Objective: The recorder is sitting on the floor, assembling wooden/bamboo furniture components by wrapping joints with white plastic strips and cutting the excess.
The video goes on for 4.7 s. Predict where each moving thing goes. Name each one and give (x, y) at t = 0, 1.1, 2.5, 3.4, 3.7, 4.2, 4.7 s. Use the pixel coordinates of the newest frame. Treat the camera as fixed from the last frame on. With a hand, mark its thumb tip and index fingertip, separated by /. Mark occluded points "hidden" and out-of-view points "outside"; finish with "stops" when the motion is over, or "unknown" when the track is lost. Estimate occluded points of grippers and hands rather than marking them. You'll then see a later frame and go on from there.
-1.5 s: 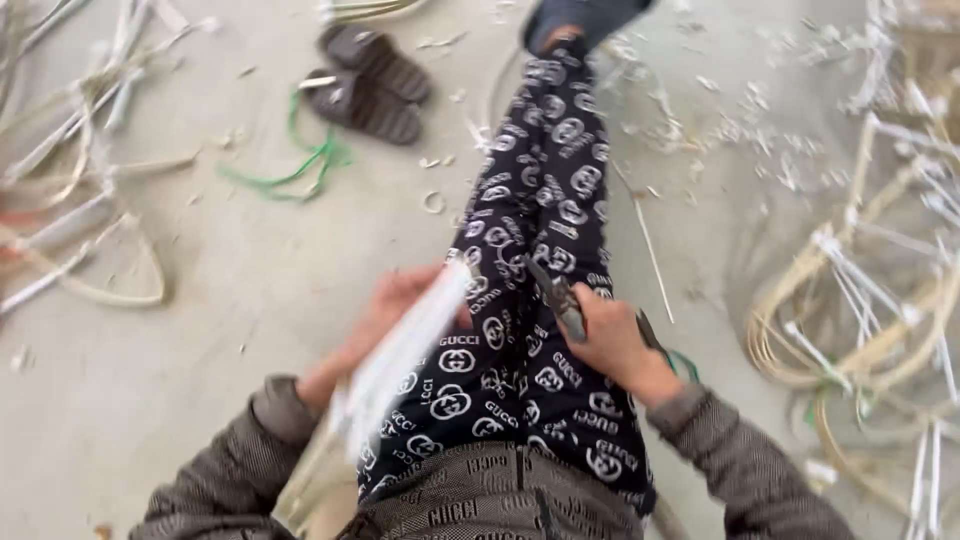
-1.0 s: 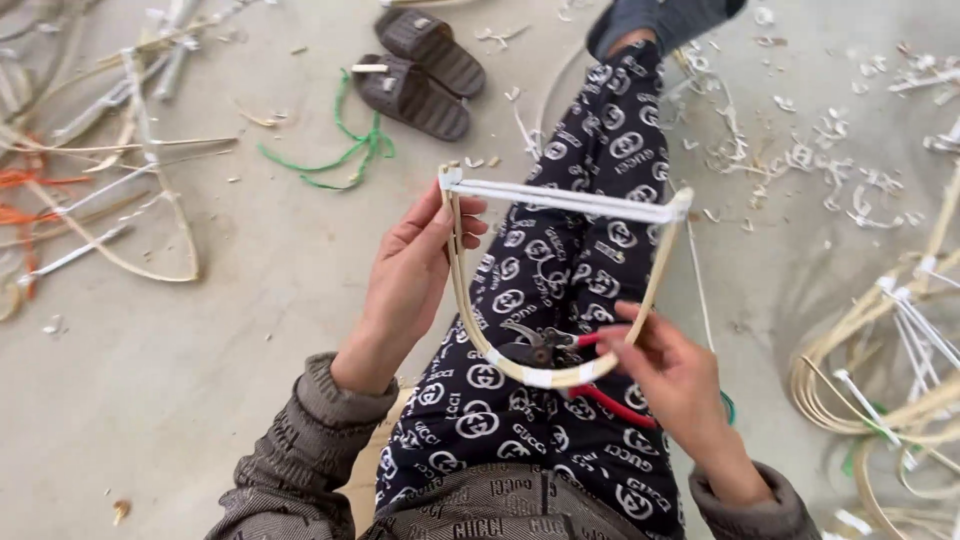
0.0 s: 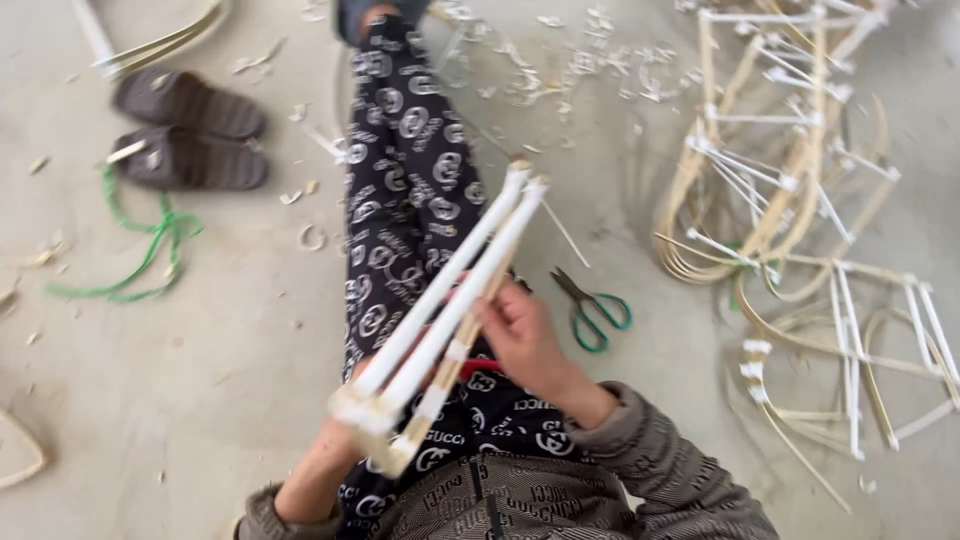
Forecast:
U-shaped bamboo frame with white wrapping: (442, 322) (501, 306) (380, 254) (523, 350) (516, 373) (467, 360) (496, 361)
wooden-handled knife: hidden hidden (628, 430) (541, 448) (525, 452) (554, 448) (546, 469)
left hand: (429, 370)/(446, 339) (474, 376)/(485, 352) (400, 349)/(407, 333) (420, 383)/(441, 364) (409, 388)/(430, 375) stops
right hand: (477, 306)/(464, 286) (473, 324)/(461, 308) (651, 442)/(660, 431) (499, 381)/(486, 392) (460, 404)/(439, 359) (464, 380)/(445, 360) (459, 397)/(442, 367)

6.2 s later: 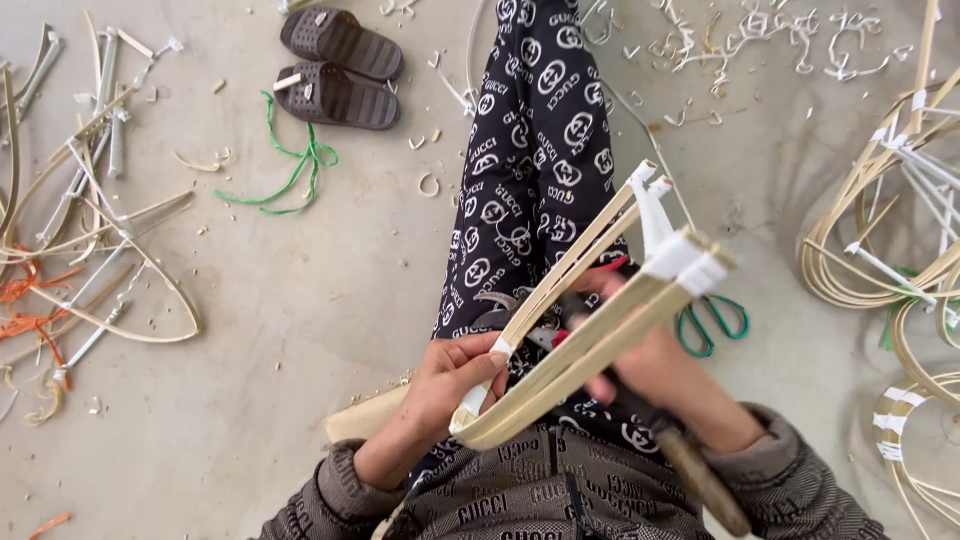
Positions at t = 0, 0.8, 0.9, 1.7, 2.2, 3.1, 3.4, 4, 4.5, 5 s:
U-shaped bamboo frame with white wrapping: (588, 315) (571, 313) (581, 312) (569, 292) (608, 341) (574, 351) (597, 334) (593, 342) (561, 346) (541, 414)
wooden-handled knife: (660, 424) (651, 440) (635, 449) (652, 417) (614, 459) (638, 426) (597, 473) (616, 451) (623, 475) (603, 480)
left hand: (501, 358)/(523, 345) (500, 366)/(521, 351) (498, 365)/(519, 348) (497, 363)/(522, 351) (502, 361)/(527, 346) (484, 381)/(506, 377) (488, 365)/(511, 351) (486, 374)/(508, 355) (495, 379)/(519, 373) (462, 421)/(488, 416)
right hand: (577, 322)/(564, 298) (572, 321)/(560, 324) (558, 342)/(547, 321) (587, 310)/(572, 288) (526, 369)/(519, 339) (565, 331)/(549, 308) (516, 383)/(505, 349) (537, 355)/(521, 342) (553, 369)/(541, 364) (529, 391)/(521, 371)

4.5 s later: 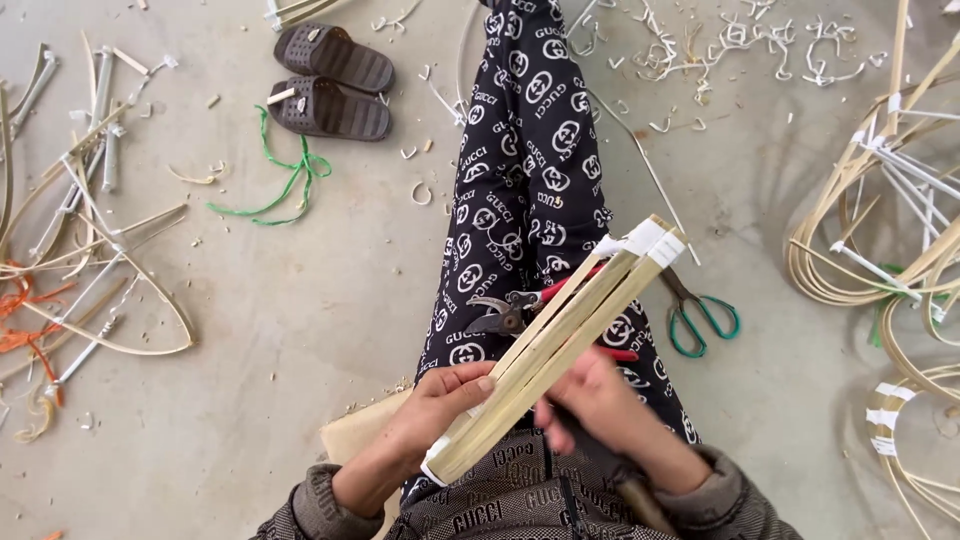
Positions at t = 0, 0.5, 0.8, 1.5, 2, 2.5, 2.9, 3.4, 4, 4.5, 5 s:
U-shaped bamboo frame with white wrapping: (555, 345) (536, 414) (508, 425) (510, 432) (543, 421) (520, 425) (526, 448) (512, 449) (507, 431) (545, 336) (496, 243)
wooden-handled knife: (618, 472) (599, 478) (630, 462) (619, 465) (571, 478) (574, 480) (570, 471) (571, 469) (625, 464) (657, 425) (694, 379)
left hand: (489, 380)/(513, 373) (456, 422)/(482, 417) (449, 424)/(476, 422) (447, 428)/(472, 425) (471, 412)/(497, 402) (460, 415)/(486, 406) (446, 428)/(473, 427) (431, 435)/(457, 430) (440, 437)/(467, 437) (479, 374)/(508, 363) (492, 331)/(516, 325)
right hand: (547, 369)/(535, 364) (523, 391)/(516, 371) (560, 360)/(550, 354) (551, 362)/(541, 366) (509, 406)/(499, 384) (510, 405)/(501, 372) (515, 403)/(502, 380) (526, 392)/(523, 340) (554, 394)/(559, 397) (572, 325)/(571, 260) (614, 264)/(659, 175)

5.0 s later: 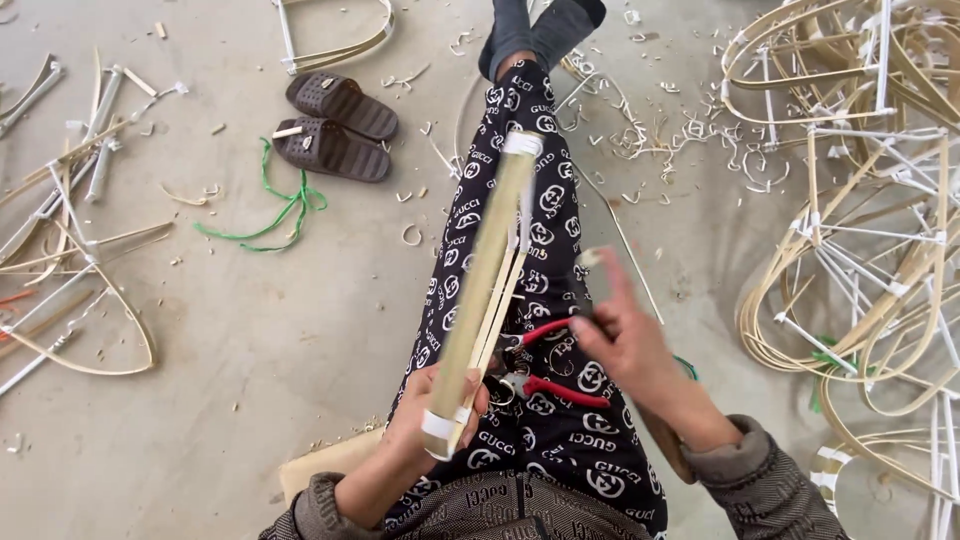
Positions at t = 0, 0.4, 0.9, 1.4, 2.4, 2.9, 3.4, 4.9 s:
U-shaped bamboo frame with white wrapping: (485, 293) (486, 233) (582, 302) (590, 320) (485, 381) (533, 441) (512, 439) (506, 435)
wooden-handled knife: (653, 420) (619, 422) (629, 424) (613, 437) (624, 444) (605, 471) (619, 479) (621, 467)
left hand: (476, 372)/(497, 368) (421, 328)/(406, 274) (486, 424)/(481, 352) (499, 337)/(514, 330) (502, 348)/(532, 350) (515, 360)/(539, 340) (514, 363)/(539, 345) (514, 373)/(537, 354)
right hand: (585, 317)/(622, 246) (580, 339)/(557, 303) (605, 319)/(582, 339) (578, 341)/(540, 321) (592, 346)/(580, 376) (548, 370)/(537, 329) (549, 368)/(532, 340) (546, 367)/(529, 356)

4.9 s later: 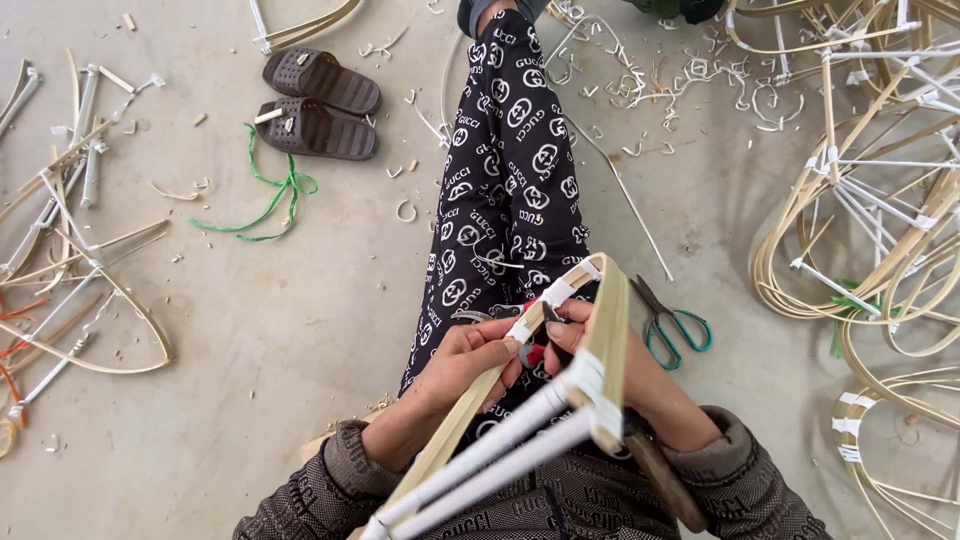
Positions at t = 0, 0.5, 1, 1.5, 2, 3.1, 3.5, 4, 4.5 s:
U-shaped bamboo frame with white wrapping: (510, 405) (529, 373) (549, 358) (553, 320) (566, 298) (580, 328) (578, 332) (597, 328) (576, 305)
wooden-handled knife: (630, 432) (644, 422) (622, 428) (633, 426) (615, 435) (625, 437) (629, 438) (621, 450) (639, 417)
left hand: (515, 343)/(539, 321) (519, 352)/(539, 324) (507, 336)/(526, 325) (515, 338)/(536, 336) (512, 341)/(533, 339) (494, 339)/(517, 337) (495, 346)/(514, 347) stops
right hand: (548, 334)/(531, 324) (566, 319)/(548, 295) (534, 347)/(522, 316) (543, 337)/(525, 338) (538, 342)/(519, 335) (525, 355)/(509, 331) (532, 351)/(514, 339) (533, 354)/(512, 336) (564, 324)/(551, 305)

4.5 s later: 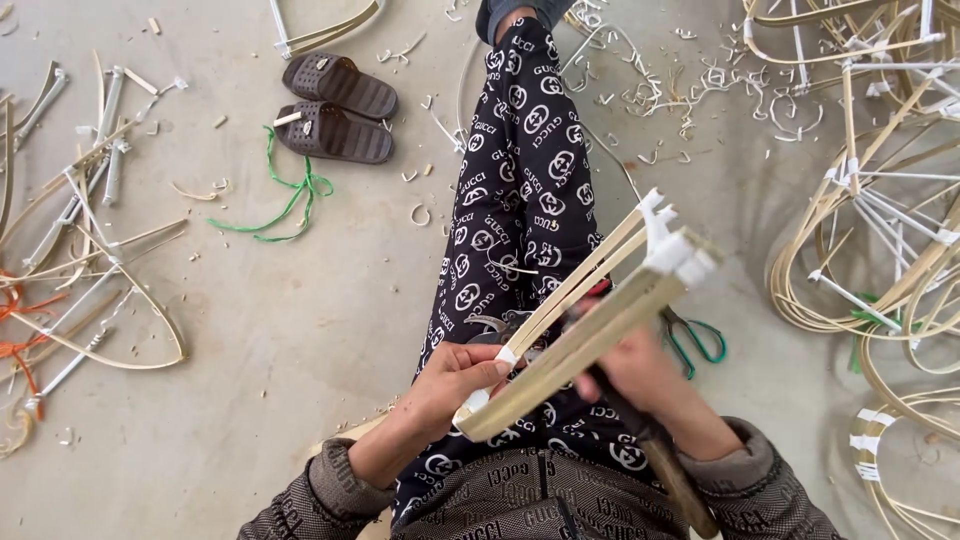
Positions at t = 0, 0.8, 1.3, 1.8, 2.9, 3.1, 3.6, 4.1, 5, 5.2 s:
U-shaped bamboo frame with white wrapping: (585, 318) (554, 288) (555, 268) (583, 271) (779, 263) (775, 285) (738, 298) (736, 290) (769, 362) (778, 366)
wooden-handled knife: (648, 432) (620, 373) (588, 362) hidden (648, 419) (647, 420) (660, 414) (636, 440) (624, 416) (633, 430)
left hand: (506, 362)/(526, 358) (516, 335)/(531, 332) (508, 328)/(521, 326) (514, 322)/(532, 317) (500, 385)/(527, 348) (493, 379)/(519, 363) (492, 365)/(512, 351) (536, 387)/(540, 372) (545, 434)/(552, 411) (553, 436)/(558, 416)
right hand: (573, 337)/(560, 318) (572, 313)/(554, 306) (568, 322)/(552, 296) (552, 335)/(545, 311) (601, 309)/(578, 279) (596, 323)/(575, 274) (611, 301)/(586, 262) (565, 331)/(546, 282) (584, 332)/(555, 307) (594, 326)/(562, 303)

